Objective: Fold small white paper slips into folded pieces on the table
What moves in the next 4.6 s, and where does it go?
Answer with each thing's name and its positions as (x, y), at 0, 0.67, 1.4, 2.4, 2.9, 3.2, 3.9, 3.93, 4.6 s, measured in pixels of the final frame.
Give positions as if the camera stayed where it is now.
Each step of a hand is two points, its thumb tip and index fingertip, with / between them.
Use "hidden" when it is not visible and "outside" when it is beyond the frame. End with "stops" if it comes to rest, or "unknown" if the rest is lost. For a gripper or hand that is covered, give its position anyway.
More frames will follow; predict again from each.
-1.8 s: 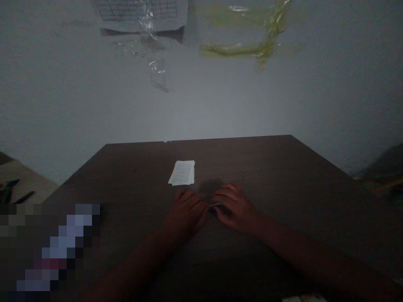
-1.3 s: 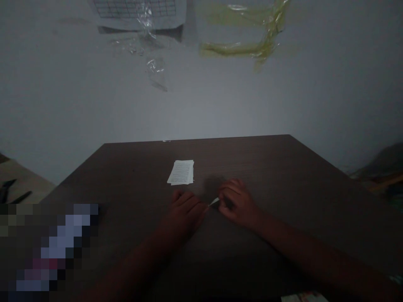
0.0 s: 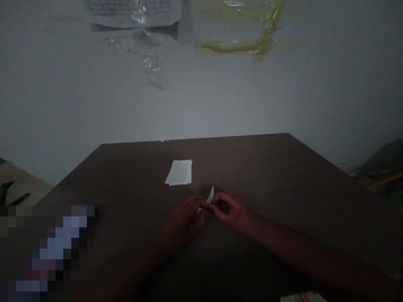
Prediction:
small white paper slip: (208, 199) (206, 211) (207, 205) (206, 202) (205, 200) (206, 204) (206, 209) stops
left hand: (200, 211)/(210, 209) (198, 212)/(201, 218) (198, 209)/(203, 214) (201, 208)/(204, 213) (194, 203)/(199, 209) (199, 215)/(202, 214) (203, 229)/(212, 216) stops
right hand: (210, 207)/(211, 208) (208, 211)/(208, 216) (209, 209)/(208, 213) (214, 206)/(209, 209) (226, 190)/(222, 193) (224, 188)/(220, 190) (221, 195)/(220, 199) (221, 196)/(220, 199) (223, 197)/(217, 196)

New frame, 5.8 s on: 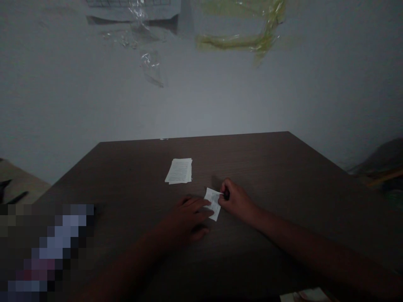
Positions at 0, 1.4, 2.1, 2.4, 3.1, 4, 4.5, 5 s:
left hand: (203, 229)/(213, 216) (191, 217)/(205, 211) (185, 216)/(202, 208) (185, 215)/(204, 209) (186, 218)/(203, 212) (187, 215)/(204, 212) (195, 212)/(202, 209) (191, 209)/(201, 207)
right hand: (221, 197)/(222, 193) (217, 199)/(213, 200) (214, 207)/(204, 206) (213, 210)/(202, 207) (211, 212)/(200, 210) stops

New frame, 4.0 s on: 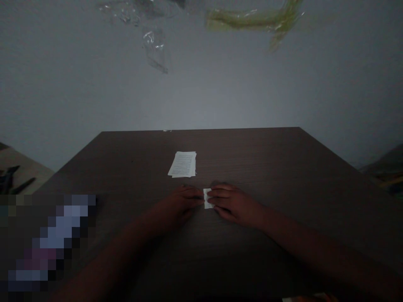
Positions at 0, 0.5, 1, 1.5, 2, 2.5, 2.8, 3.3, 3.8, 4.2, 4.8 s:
left hand: (190, 209)/(207, 207) (197, 206)/(205, 204) (194, 203)/(204, 201) (194, 203)/(204, 202) (193, 205)/(204, 202) (199, 205)/(204, 202) (197, 209)/(203, 210) (193, 211)/(201, 214) (195, 212)/(198, 216) (195, 211)/(199, 216) (195, 208)/(208, 200)

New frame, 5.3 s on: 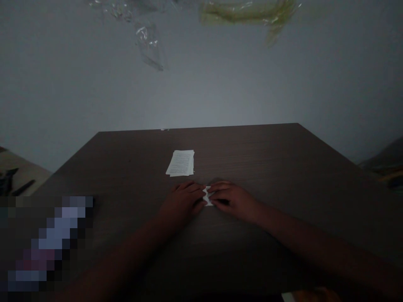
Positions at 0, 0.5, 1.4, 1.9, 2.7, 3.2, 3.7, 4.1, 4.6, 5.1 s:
left hand: (200, 201)/(206, 199) (200, 202)/(206, 198) (205, 203)/(208, 197) (201, 204)/(211, 202) (201, 204)/(206, 202) (202, 204)/(206, 207) (190, 196)/(193, 199) (202, 207)/(205, 209) (202, 209)/(205, 210) (196, 205)/(199, 206)
right hand: (210, 203)/(204, 204) (212, 202)/(209, 204) (215, 192)/(211, 193) (215, 195)/(208, 194) (211, 204)/(207, 200) (208, 203)/(211, 206) (212, 197)/(213, 201) (208, 204)/(211, 207) (206, 208)/(210, 212) (211, 204)/(209, 209)

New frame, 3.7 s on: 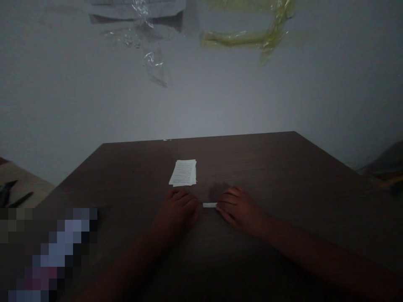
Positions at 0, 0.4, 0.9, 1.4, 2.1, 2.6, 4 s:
left hand: (193, 205)/(196, 209) (205, 216)/(209, 218) (205, 218)/(209, 219) (199, 214)/(203, 216) (207, 220)/(212, 223) (193, 208)/(198, 209) (209, 212)/(210, 220)
right hand: (215, 206)/(217, 210) (211, 213)/(214, 217) (210, 218)/(213, 222) (214, 214)/(212, 219) (212, 218)/(215, 224) (217, 209)/(213, 211) (218, 212)/(215, 217)

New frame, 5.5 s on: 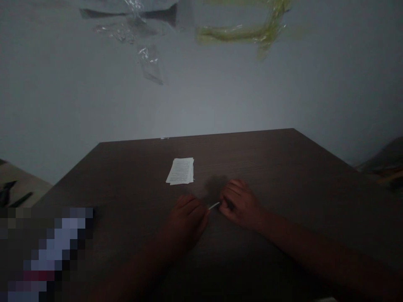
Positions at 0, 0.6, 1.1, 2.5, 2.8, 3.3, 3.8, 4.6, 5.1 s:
left hand: (204, 208)/(206, 218) (205, 212)/(210, 221) (204, 211)/(207, 219) (199, 205)/(203, 209) (204, 219)/(205, 208) (196, 215)/(203, 196) (196, 218)/(208, 204) (200, 214)/(207, 218) (200, 217)/(213, 215)
right hand: (225, 197)/(222, 203) (216, 209)/(216, 217) (215, 210)/(213, 214) (227, 194)/(226, 197) (218, 205)/(211, 199) (214, 213)/(207, 200) (216, 205)/(214, 207) (214, 213)/(210, 218) (223, 204)/(217, 208)

